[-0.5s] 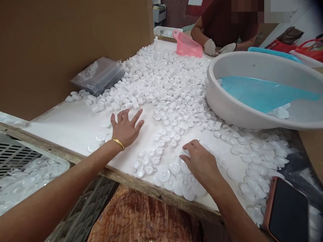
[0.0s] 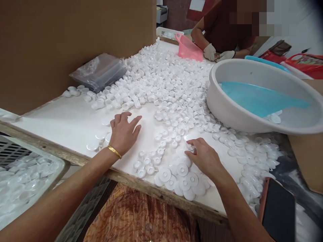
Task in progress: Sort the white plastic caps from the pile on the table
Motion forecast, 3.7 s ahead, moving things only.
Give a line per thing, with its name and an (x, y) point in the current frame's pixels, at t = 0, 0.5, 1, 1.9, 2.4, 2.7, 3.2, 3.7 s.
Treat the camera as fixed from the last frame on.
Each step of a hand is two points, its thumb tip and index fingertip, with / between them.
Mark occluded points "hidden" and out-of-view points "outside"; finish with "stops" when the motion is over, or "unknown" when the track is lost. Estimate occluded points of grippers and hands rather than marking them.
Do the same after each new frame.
white round plastic cap: (191, 148) (191, 148) (155, 137) (150, 141) hidden hidden hidden (145, 135)
left hand: (140, 126)/(142, 119) (156, 140)/(158, 136) (144, 138)/(149, 134) (146, 139)/(145, 141) (163, 118)/(166, 106) (165, 121)/(168, 109) (166, 119)/(167, 108) (134, 101)/(139, 99)
right hand: (189, 150)/(187, 144) (191, 149)/(189, 146) (159, 137)/(157, 134) (152, 138)/(150, 137) (167, 138)/(163, 131) (178, 135)/(174, 130) (183, 133)/(178, 132) (145, 145)/(146, 131)

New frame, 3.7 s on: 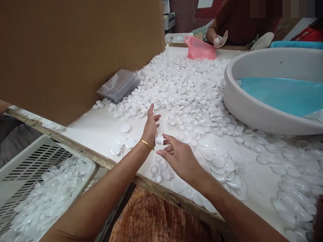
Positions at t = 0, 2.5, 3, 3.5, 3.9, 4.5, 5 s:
white round plastic cap: (160, 140) hidden hidden hidden hidden (138, 136) (138, 136)
white round plastic cap: hidden hidden hidden hidden hidden (183, 145) (165, 141)

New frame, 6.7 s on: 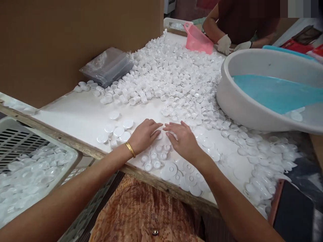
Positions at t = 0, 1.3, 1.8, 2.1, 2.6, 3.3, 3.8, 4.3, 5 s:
white round plastic cap: hidden (169, 146) (164, 132) (162, 131) hidden hidden hidden hidden (123, 126)
left hand: (160, 129)/(163, 126) (166, 143)/(164, 147) (161, 130)/(161, 133) (162, 121)/(163, 119) (172, 114)/(175, 103) (166, 110)/(163, 100) (154, 110)/(154, 98) (150, 125)/(152, 118) (154, 131)/(158, 128)
right hand: (169, 134)/(164, 130) (169, 147)/(167, 142) (164, 134)/(162, 129) (162, 134)/(160, 127) (170, 144)/(169, 134) (190, 146)/(186, 144) (175, 167)/(174, 161) (167, 146)/(166, 147) (167, 135)/(165, 138)

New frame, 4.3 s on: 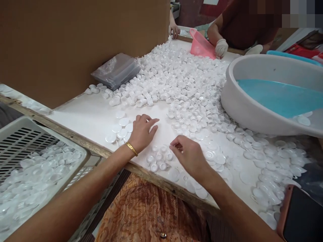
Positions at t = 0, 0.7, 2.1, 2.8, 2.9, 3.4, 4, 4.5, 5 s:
left hand: (156, 126)/(158, 120) (160, 132)/(163, 130) (183, 122)/(186, 110) (154, 110)/(154, 108) (154, 110)/(155, 110) (156, 124)/(158, 124) (161, 129)/(165, 122) (163, 133)/(170, 122) (163, 131)/(167, 124)
right hand: (173, 147)/(172, 148) (173, 137)/(170, 139) (178, 141)/(172, 131) (189, 160)/(190, 162) (187, 152)/(188, 153) (158, 145)/(157, 144) (160, 145)/(157, 143) (163, 146)/(159, 136) (164, 142)/(160, 131)

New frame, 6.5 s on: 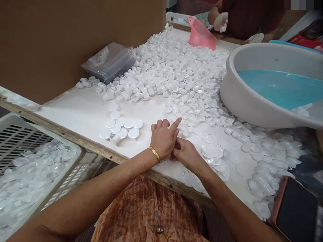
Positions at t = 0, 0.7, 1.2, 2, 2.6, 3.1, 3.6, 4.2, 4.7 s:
white round plastic cap: hidden hidden hidden hidden hidden hidden (158, 132) (172, 143) (173, 145)
left hand: (177, 130)/(180, 119) (176, 130)/(176, 118) (175, 125)/(173, 113) (180, 127)/(181, 116) (179, 128)/(182, 117) (177, 125)/(176, 114) (158, 131)/(159, 127) (172, 151)/(170, 147) (174, 163)/(173, 162)
right hand: (170, 150)/(170, 149) (164, 156)/(167, 150) (160, 151)/(167, 147) (167, 150)/(169, 147) (175, 144)/(174, 139) (169, 146)/(168, 144) (160, 132)/(158, 130) (170, 145)/(165, 139) (177, 148)/(170, 140)

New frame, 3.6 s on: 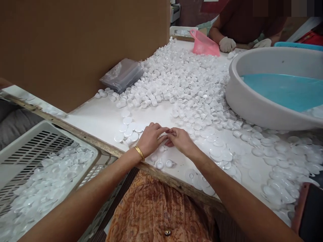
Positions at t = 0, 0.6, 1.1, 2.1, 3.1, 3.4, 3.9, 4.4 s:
white round plastic cap: (166, 135) (180, 145) (181, 147) (177, 141) (179, 139) (177, 140) hidden hidden
left hand: (166, 134)/(168, 130) (180, 152)/(179, 149) (183, 165)/(182, 164) (173, 142)/(171, 146) (178, 147)/(175, 148) (180, 134)/(180, 136) (186, 123)/(193, 112) (186, 123)/(187, 112)
right hand: (169, 135)/(166, 133) (178, 147)/(174, 142) (185, 150)/(178, 143) (175, 146)/(177, 142) (180, 141)/(178, 135) (180, 138)/(180, 141) (184, 145)/(181, 145) (183, 147)/(179, 145)

